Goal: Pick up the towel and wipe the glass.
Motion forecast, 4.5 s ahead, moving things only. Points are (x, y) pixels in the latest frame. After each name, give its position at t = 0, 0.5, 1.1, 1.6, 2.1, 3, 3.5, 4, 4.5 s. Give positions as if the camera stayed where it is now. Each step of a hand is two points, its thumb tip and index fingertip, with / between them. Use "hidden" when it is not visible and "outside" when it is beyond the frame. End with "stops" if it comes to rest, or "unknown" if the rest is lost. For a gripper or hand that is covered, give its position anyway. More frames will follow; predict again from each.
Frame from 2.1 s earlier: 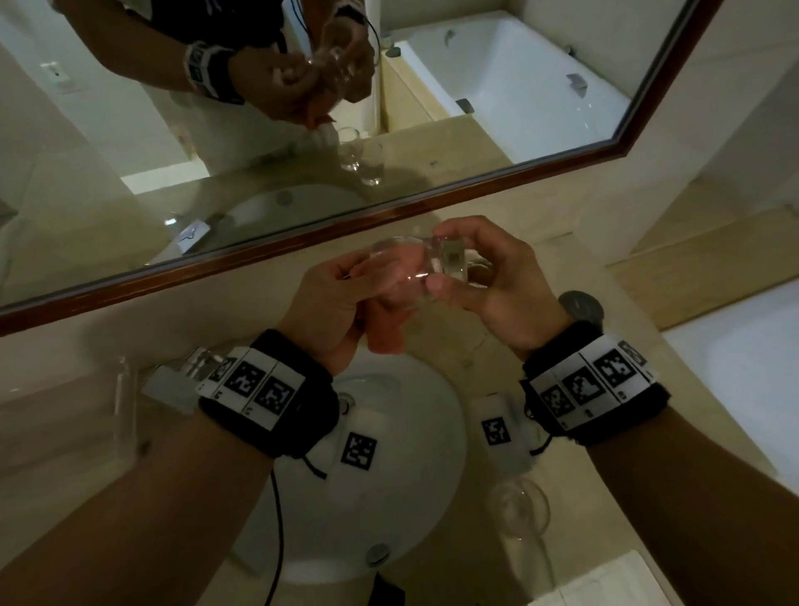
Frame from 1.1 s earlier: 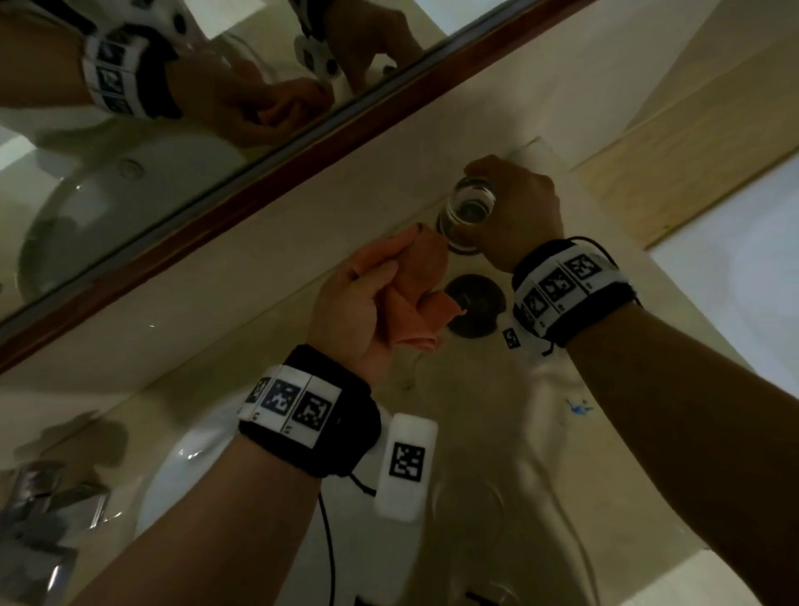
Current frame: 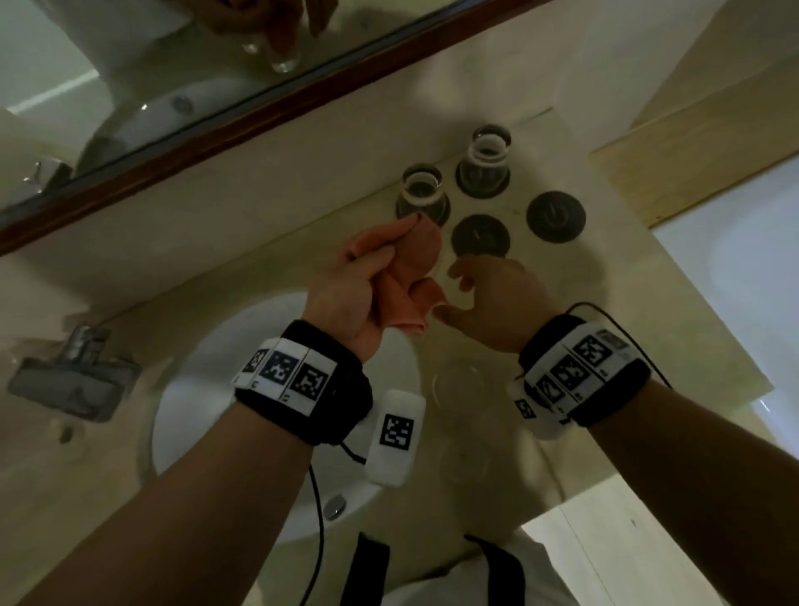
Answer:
orange cloth towel: (404, 272) (353, 340) (225, 379) (103, 411) (96, 347) (85, 350) (103, 341) (43, 355) (39, 363)
clear drinking glass: (462, 389) (453, 382) (196, 388) (15, 445) outside (47, 376) (57, 375) (41, 330) outside
left hand: (388, 253)/(410, 231) (334, 323)/(356, 295) (200, 343)/(236, 319) (4, 359)/(106, 334) (62, 340)/(67, 278) (3, 314)/(88, 285) outside/(103, 265) outside/(50, 259) outside/(2, 223)
right hand: (429, 308)/(450, 273) (427, 417)/(448, 359) (173, 455)/(181, 304) (16, 524)/(8, 357) outside/(4, 335) (28, 434)/(48, 301) (18, 442)/(71, 281) (54, 397)/(61, 249) outside/(1, 194)

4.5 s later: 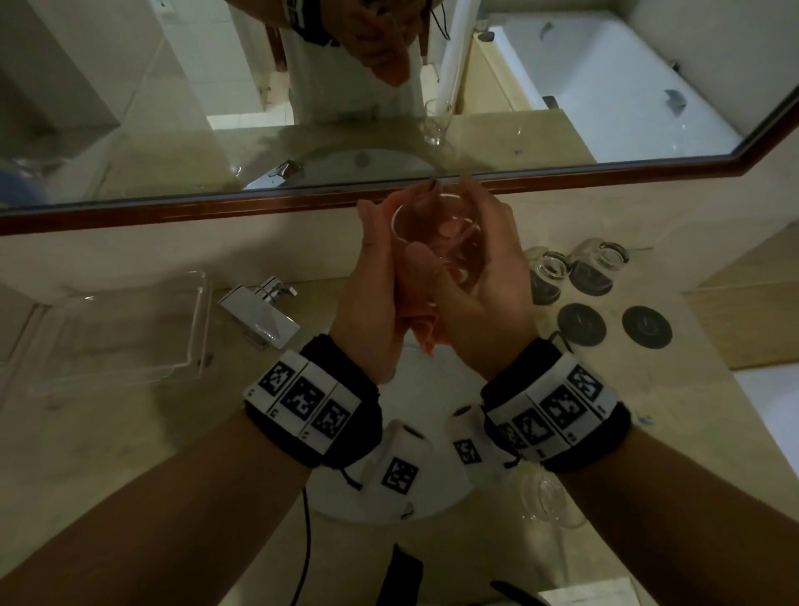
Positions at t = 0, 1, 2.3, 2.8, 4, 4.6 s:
orange cloth towel: (419, 272) (436, 307) (414, 296) (399, 296) (390, 279) (381, 297)
clear drinking glass: (438, 244) (446, 261) (421, 238) (409, 240) (435, 250) (417, 262)
left hand: (361, 204)/(437, 196) (423, 199)/(453, 214) (445, 210)/(438, 205) (432, 212)/(427, 203) (438, 257)/(444, 250) (410, 249)/(419, 258)
right hand: (413, 239)/(458, 184) (469, 169)/(447, 208) (390, 277)/(437, 194) (372, 277)/(418, 187) (416, 268)/(445, 188) (423, 231)/(431, 243)

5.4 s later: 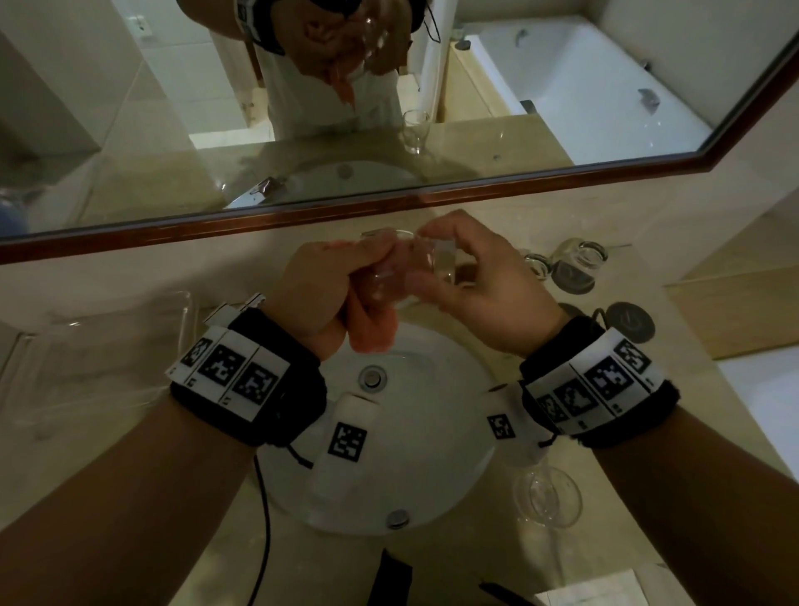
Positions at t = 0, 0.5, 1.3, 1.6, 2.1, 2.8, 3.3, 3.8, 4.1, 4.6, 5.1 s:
orange cloth towel: (375, 300) (387, 291) (387, 299) (373, 243) (359, 252) (395, 272) (469, 285) (520, 280) (535, 284) (540, 299) (512, 395)
clear drinking glass: (409, 265) (425, 253) (452, 252) (440, 251) (407, 264) (442, 241) (602, 266) (579, 310) (572, 314) stops
left hand: (385, 235)/(410, 264) (404, 255)/(423, 253) (398, 242)/(411, 251) (378, 236)/(392, 218) (333, 201)/(364, 205) (398, 241)/(417, 213) (458, 258)/(474, 249) (508, 257)/(524, 263) (525, 262)/(539, 269) (531, 277)/(544, 284) (498, 367)/(516, 370)
right hand: (404, 271)/(419, 245) (425, 259)/(447, 241) (414, 287)/(452, 227) (409, 280)/(449, 216) (374, 304)/(399, 221) (403, 257)/(441, 208) (572, 280)/(613, 251) (569, 314)/(595, 293) (564, 324)/(586, 301) (566, 358)/(577, 328) (538, 542)/(541, 456)

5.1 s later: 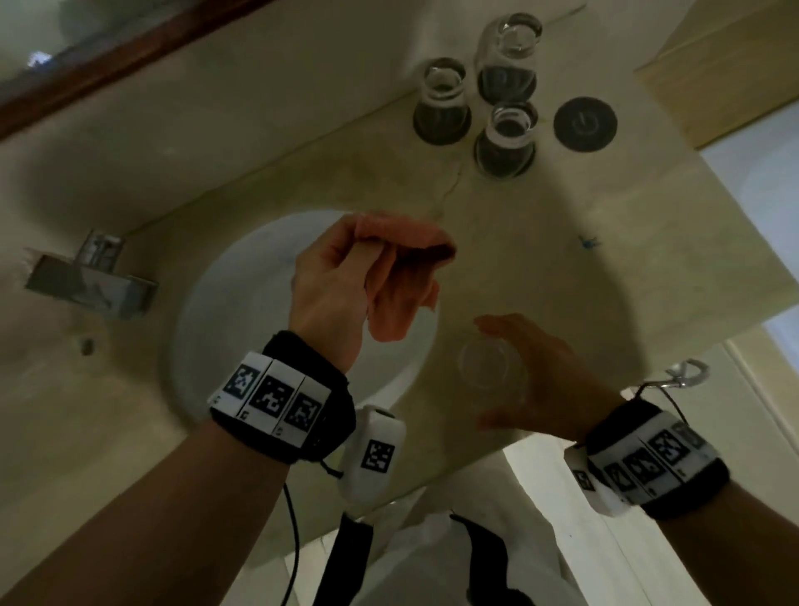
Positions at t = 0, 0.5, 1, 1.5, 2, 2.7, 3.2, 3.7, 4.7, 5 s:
orange cloth towel: (403, 269) (295, 332) (32, 402) outside outside (10, 358) (73, 338) (44, 340) outside outside
clear drinking glass: (492, 365) (439, 352) (193, 373) outside outside (14, 379) (52, 318) (54, 325) outside outside
left hand: (374, 238)/(403, 235) (243, 291)/(271, 293) outside outside outside outside/(27, 262) outside/(74, 240) outside/(53, 248) outside outside
right hand: (473, 419)/(474, 325) (399, 406)/(436, 300) (126, 495)/(162, 268) outside outside outside (18, 410)/outside (7, 429)/outside outside outside

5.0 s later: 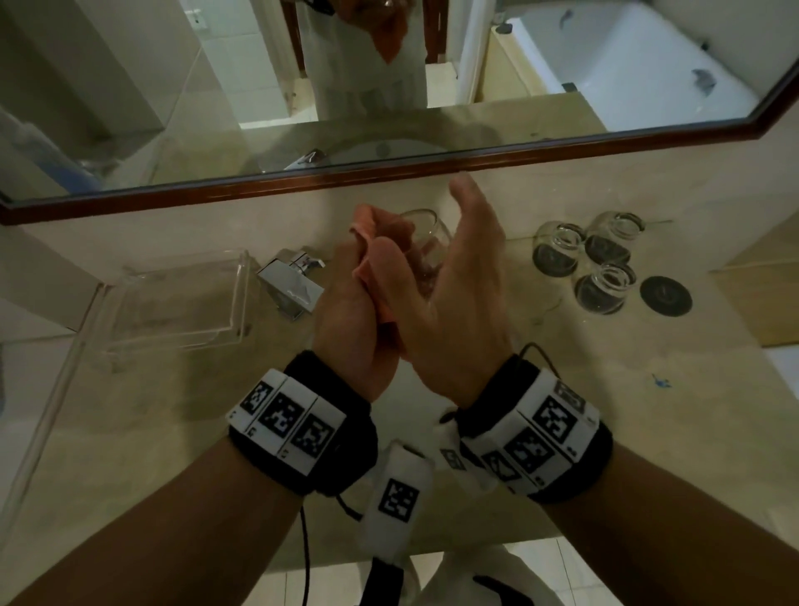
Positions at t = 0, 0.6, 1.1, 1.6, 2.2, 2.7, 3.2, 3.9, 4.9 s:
orange cloth towel: (377, 256) (396, 285) (377, 284) (365, 283) (360, 278) (357, 281) (352, 301) (356, 281) (351, 287)
clear drinking glass: (422, 250) (418, 266) (406, 270) (395, 266) (417, 259) (420, 254) (403, 273) (392, 266) (400, 273)
left hand: (368, 214)/(417, 231) (374, 225)/(431, 233) (351, 213)/(423, 228) (332, 214)/(398, 224) (342, 216)/(387, 244) (364, 246)/(390, 259) (377, 260)/(399, 270) (363, 242)/(384, 249) (348, 239)/(382, 251)
right hand: (385, 236)/(445, 187) (451, 222)/(417, 207) (415, 237)/(420, 190) (381, 245)/(392, 204) (385, 288)/(398, 213) (370, 272)/(422, 186) (394, 319)/(389, 251) (381, 226)/(404, 253) (379, 242)/(415, 261)

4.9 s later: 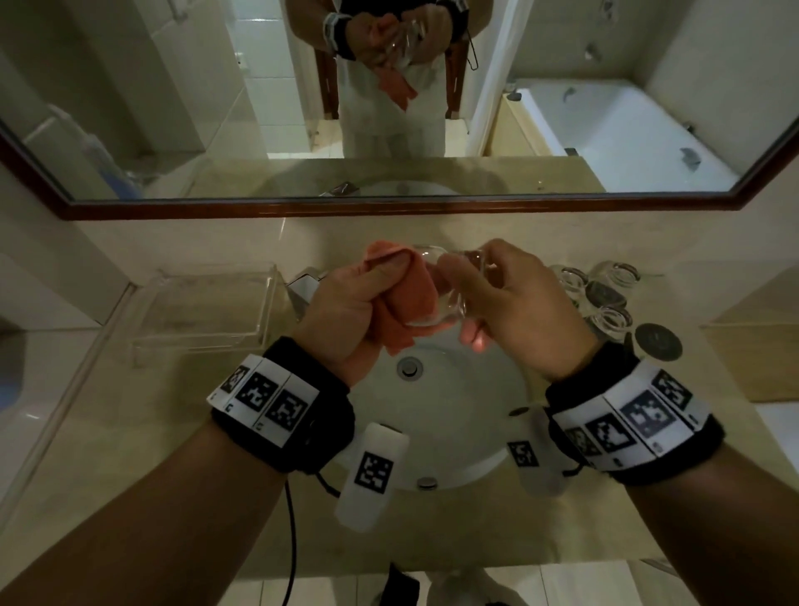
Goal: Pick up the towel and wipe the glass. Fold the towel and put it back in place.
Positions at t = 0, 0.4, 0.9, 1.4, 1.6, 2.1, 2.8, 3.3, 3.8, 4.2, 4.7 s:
orange cloth towel: (402, 294) (398, 307) (512, 353) (681, 324) (692, 315) (681, 303) (655, 274) (555, 253) (468, 298) (423, 322) (428, 308)
clear drinking glass: (444, 286) (444, 294) (572, 352) (751, 341) (727, 334) (675, 332) (671, 326) stops
left hand: (410, 252)/(427, 268) (400, 263)/(430, 287) (511, 300)/(534, 333) (664, 286)/(688, 318) (682, 286)/(702, 315) (663, 278)/(692, 302) (659, 260)/(658, 265) (525, 251)/(544, 237) (415, 255)/(418, 286) (413, 262)/(424, 292) (406, 277)/(426, 287)
right hand: (443, 254)/(457, 278) (434, 283)/(454, 257) (556, 387)/(585, 323) (735, 344)/(771, 325) (720, 337)/(745, 314) (678, 331)/(694, 308) (665, 280)/(668, 273) (587, 226)/(589, 223) (508, 222)/(499, 229) (427, 267)/(420, 270) (430, 317)/(423, 288)

